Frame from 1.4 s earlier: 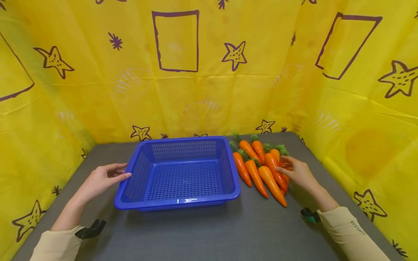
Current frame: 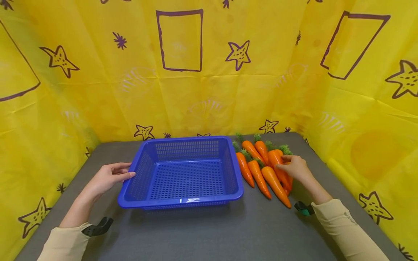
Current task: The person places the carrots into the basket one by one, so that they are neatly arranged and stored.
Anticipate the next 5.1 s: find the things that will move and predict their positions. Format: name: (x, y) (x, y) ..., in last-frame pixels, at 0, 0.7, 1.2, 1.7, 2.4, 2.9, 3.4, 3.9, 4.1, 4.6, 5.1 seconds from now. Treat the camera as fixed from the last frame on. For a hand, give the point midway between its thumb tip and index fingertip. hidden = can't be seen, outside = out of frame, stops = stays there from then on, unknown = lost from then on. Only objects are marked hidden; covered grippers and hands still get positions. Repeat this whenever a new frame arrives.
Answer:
orange toy carrot: (279, 167) (273, 155) (262, 149) (246, 142) (225, 140) (207, 143) (190, 150) (174, 160) (169, 164) (160, 172) (154, 177)
right hand: (277, 162) (272, 152) (259, 145) (244, 139) (222, 137) (204, 139) (186, 147) (169, 159) (164, 163) (155, 170) (149, 175)

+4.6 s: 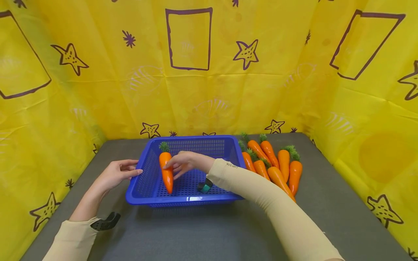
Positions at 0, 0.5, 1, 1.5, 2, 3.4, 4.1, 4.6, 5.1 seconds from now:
orange toy carrot: (167, 170) (160, 175) (159, 179) (160, 180) (164, 179) stops
right hand: (162, 168) (156, 173) (156, 178) (159, 181) (164, 176) (230, 140) (269, 146) (291, 156) (303, 165)

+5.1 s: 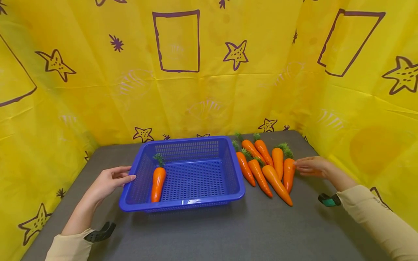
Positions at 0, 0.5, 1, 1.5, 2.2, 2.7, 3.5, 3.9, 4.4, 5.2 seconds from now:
orange toy carrot: (289, 174) (289, 174) (290, 174) (291, 176) (294, 166) (284, 159) (256, 150) (241, 148) (225, 148) (201, 155)
right hand: (295, 163) (292, 167) (289, 168) (292, 168) (290, 159) (283, 149) (254, 139) (240, 137) (222, 138) (196, 144)

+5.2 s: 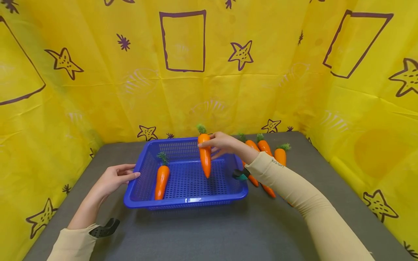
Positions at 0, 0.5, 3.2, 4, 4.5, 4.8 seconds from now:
orange toy carrot: (205, 154) (191, 162) (171, 181) stops
right hand: (200, 144) (184, 155) unknown

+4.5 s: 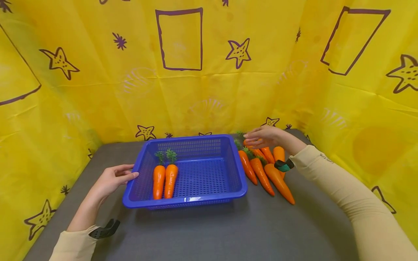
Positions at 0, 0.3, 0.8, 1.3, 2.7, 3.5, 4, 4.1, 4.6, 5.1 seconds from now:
light orange toy carrot: (280, 157) (280, 157) (280, 157) (280, 157) (281, 159) (284, 151) (275, 149) (273, 148) (260, 147) (247, 144)
right hand: (245, 136) (260, 141) (278, 143) (281, 150) (283, 151) (281, 141) (274, 136) (271, 136) (259, 134) (244, 133)

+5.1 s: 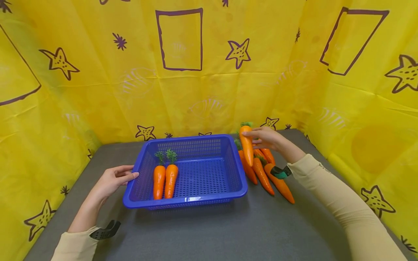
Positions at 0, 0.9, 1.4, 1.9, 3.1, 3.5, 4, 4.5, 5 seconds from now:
light orange toy carrot: (247, 144) (221, 148) (205, 155) (192, 166) (182, 179) stops
right hand: (244, 133) (216, 137) (200, 145) (185, 157) (180, 171) (181, 170) (181, 170) (190, 156) (214, 140)

